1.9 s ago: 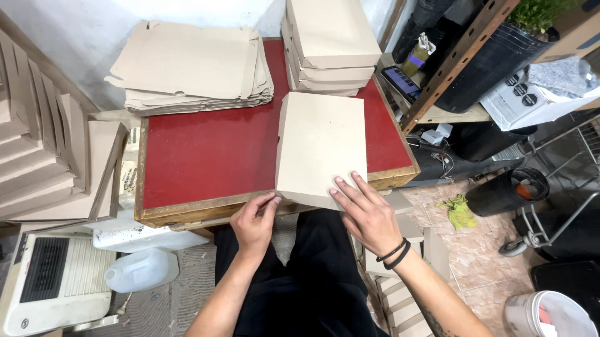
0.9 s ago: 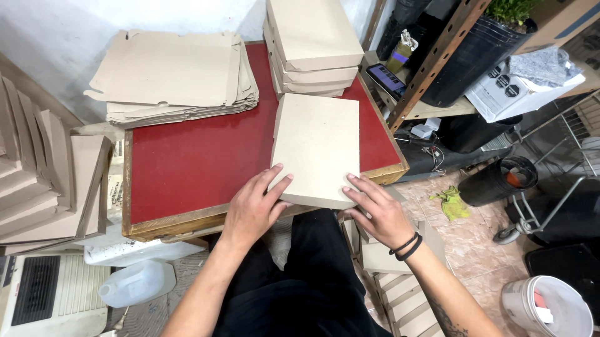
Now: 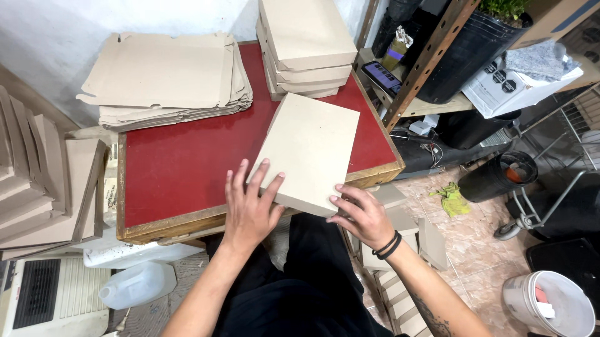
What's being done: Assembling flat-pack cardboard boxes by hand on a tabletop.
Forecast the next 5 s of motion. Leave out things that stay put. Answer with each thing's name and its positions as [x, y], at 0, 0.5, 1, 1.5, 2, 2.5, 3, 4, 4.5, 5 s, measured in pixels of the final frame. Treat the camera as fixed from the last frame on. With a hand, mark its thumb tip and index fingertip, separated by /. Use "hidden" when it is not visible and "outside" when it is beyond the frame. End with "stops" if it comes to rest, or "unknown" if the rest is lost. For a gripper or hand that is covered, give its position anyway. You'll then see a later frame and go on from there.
closed brown cardboard box: [307, 152] [296, 155] [295, 157] [295, 155] [295, 156] [296, 157] [292, 155] [290, 151] stops
left hand: [288, 203]/[283, 175] [306, 218]/[302, 187] [295, 222]/[297, 189] [302, 221]/[296, 183] [301, 221]/[292, 183] [292, 223]/[294, 189] [291, 222]/[292, 187] [289, 217]/[296, 192] [284, 208]/[296, 195] [242, 185]/[246, 172]
right hand: [330, 217]/[330, 198] [306, 222]/[307, 203] [303, 225]/[315, 213] [302, 223]/[309, 210] [303, 223]/[310, 211] [304, 216]/[314, 206] [304, 215]/[314, 203] [302, 214]/[314, 218] [303, 214]/[315, 208] [316, 209]/[336, 183]

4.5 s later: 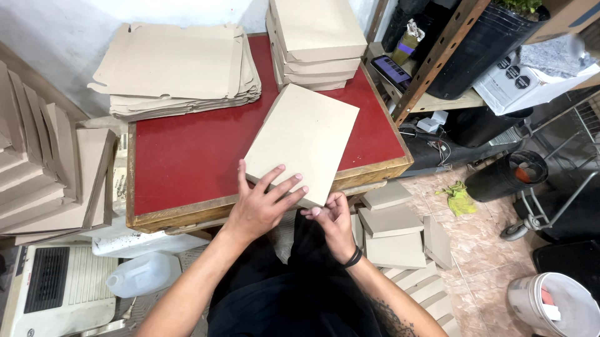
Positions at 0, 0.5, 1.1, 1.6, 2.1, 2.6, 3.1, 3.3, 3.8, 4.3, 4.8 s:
closed brown cardboard box: [303, 144] [305, 144] [313, 151] [303, 135] [310, 151] [313, 149] [310, 151] [309, 156] [309, 154] [301, 156] [305, 105]
left hand: [295, 201]/[308, 188] [254, 178]/[258, 165] [261, 157]/[257, 141] [255, 125]/[259, 112] [286, 131]/[282, 109] [287, 132]/[279, 110] [270, 153]/[257, 137] [264, 171]/[260, 157] [278, 200]/[271, 187] [284, 216]/[275, 193] [283, 181]/[280, 155]
right hand: [314, 208]/[326, 203] [326, 204]/[347, 178] [328, 188]/[330, 159] [326, 188]/[331, 158] [334, 161]/[330, 141] [348, 147]/[346, 128] [353, 151]/[350, 134] [355, 143]/[353, 132] [328, 156]/[330, 140] [343, 215]/[326, 187] [364, 160]/[349, 150]

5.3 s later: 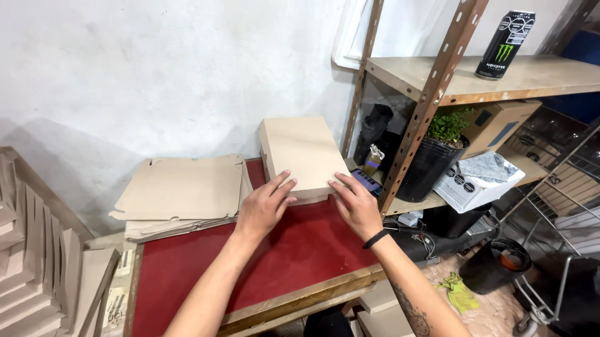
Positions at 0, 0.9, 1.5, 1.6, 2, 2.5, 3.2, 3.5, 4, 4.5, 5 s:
closed brown cardboard box: [302, 154] [298, 139] stops
die-cut cardboard box blank: [182, 188] [182, 188] [182, 188] [182, 188] [183, 190] [183, 188] [212, 234] [248, 263] [285, 263] [295, 259] [298, 263]
left hand: [295, 200]/[294, 182] [293, 175]/[293, 161] [224, 211]/[221, 193] [219, 218]/[217, 205] [212, 214]/[216, 209] [215, 214]/[216, 212] [268, 254]/[266, 250] [294, 282]/[309, 275] [227, 266]/[222, 244] [241, 262]/[236, 236] [234, 244]/[239, 230]
right hand: [335, 194]/[328, 182] [329, 171]/[320, 158] [310, 194]/[306, 185] [287, 208]/[280, 202] [268, 219]/[263, 215] [268, 221]/[265, 219] [287, 216]/[284, 209] [288, 238]/[287, 225] [319, 235]/[315, 226] [261, 241]/[258, 225] [260, 237]/[258, 235]

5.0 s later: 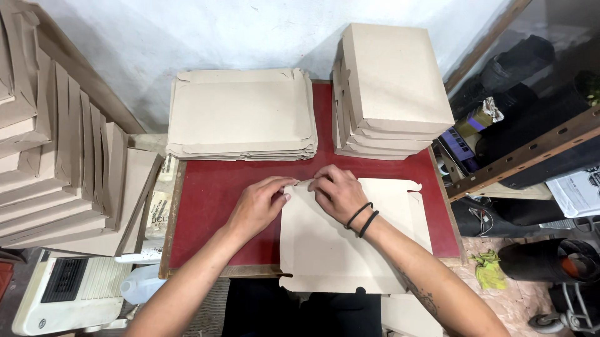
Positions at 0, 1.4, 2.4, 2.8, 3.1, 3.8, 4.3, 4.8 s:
die-cut cardboard box blank: [354, 234] [362, 238] [355, 249] [340, 247] [342, 252] [346, 247] stops
left hand: [287, 196]/[295, 180] [300, 188]/[310, 181] [277, 178]/[283, 171] [279, 184]/[274, 165] [287, 189]/[287, 168] [289, 185]/[297, 176] [299, 183]/[305, 170] [262, 162]/[273, 156]
right hand: [316, 190]/[315, 187] [318, 189]/[315, 186] [321, 223]/[323, 202] [325, 221]/[327, 202] [310, 197]/[305, 181] [312, 185]/[306, 181] [310, 184]/[311, 181] [346, 201]/[352, 193]

